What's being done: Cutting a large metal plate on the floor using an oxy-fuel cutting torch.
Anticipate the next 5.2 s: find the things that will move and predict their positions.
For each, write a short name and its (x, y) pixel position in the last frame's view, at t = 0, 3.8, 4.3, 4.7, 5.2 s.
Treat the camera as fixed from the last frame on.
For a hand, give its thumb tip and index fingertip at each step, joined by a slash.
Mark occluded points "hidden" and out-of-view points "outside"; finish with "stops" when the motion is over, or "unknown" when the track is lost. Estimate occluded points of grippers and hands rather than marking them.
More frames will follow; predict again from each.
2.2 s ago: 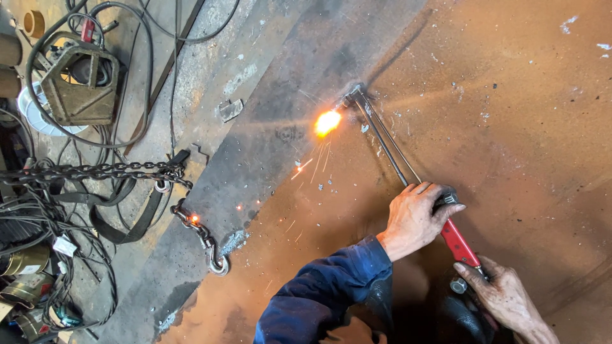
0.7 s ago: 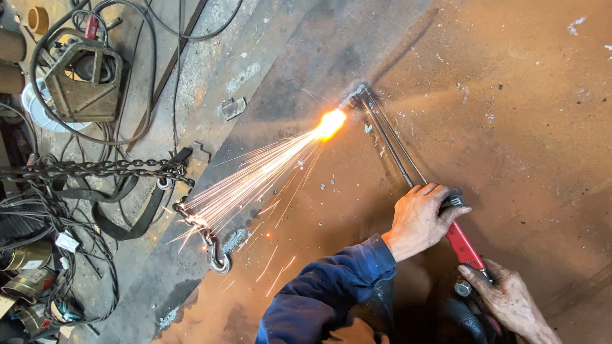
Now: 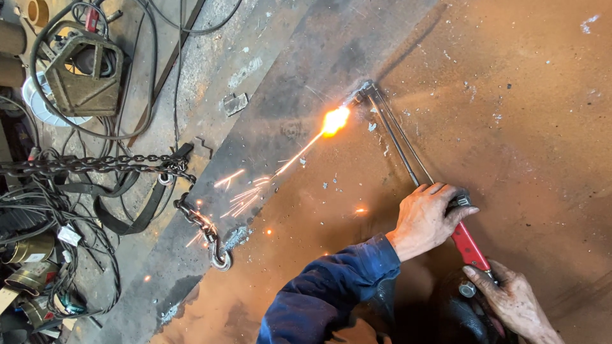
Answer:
oxy-fuel cutting torch with red handle: (426, 188) hidden (291, 305) (294, 302) (295, 299)
metal lifting chain with hook: (202, 224) (156, 225) (148, 225) stops
left hand: (474, 214)/(459, 202) (140, 277)/(138, 280) outside/(274, 336) outside/(285, 334) outside/(287, 330)

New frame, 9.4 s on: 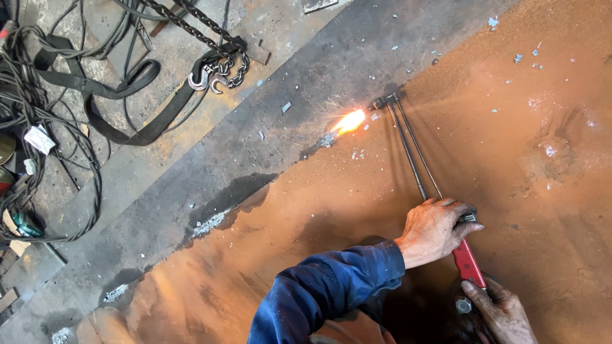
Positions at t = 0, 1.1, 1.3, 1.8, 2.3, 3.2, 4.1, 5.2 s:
right hand: (464, 282)/(460, 279) (466, 284)/(464, 278) (467, 285)/(463, 282) (471, 283)/(468, 282) stops

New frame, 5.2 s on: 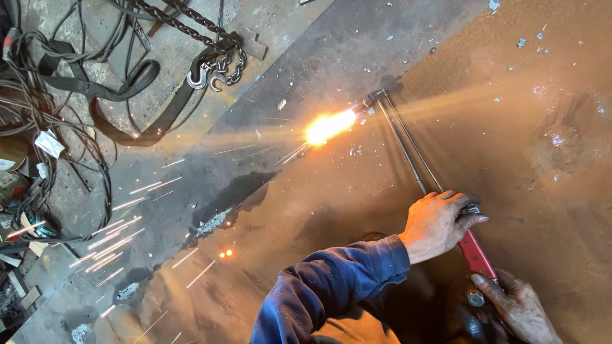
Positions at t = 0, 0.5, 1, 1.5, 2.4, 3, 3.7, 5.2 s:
oxy-fuel cutting torch with red handle: (434, 193) (434, 194) (432, 194) (431, 195) (430, 196) (429, 197) (427, 199) (420, 204)
left hand: (483, 221)/(473, 210) (484, 222)/(472, 210) (482, 221)/(472, 210) (482, 221)/(470, 210) (481, 222)/(470, 211) (480, 222)/(469, 211) (478, 223)/(466, 213) (465, 229)/(458, 216)
right hand: (479, 280)/(475, 273) (479, 281)/(477, 272) (475, 277)/(474, 273) (479, 281)/(473, 274) (477, 282)/(475, 275) (474, 279)/(472, 273) (471, 281)/(473, 273) (463, 283)/(462, 276)

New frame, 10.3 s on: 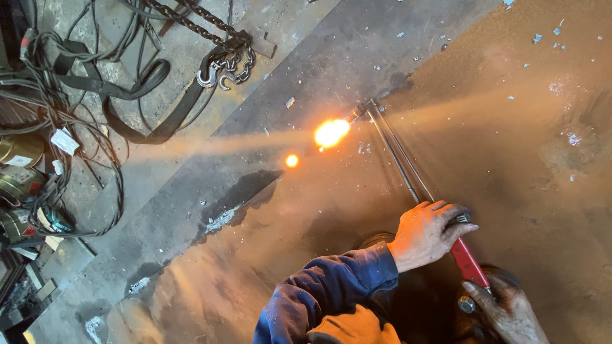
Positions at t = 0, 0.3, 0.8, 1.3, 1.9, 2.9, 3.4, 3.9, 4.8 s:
right hand: (469, 288)/(471, 276) (470, 288)/(473, 277) (466, 290)/(468, 280) (460, 288)/(467, 280) (460, 291)/(461, 281) stops

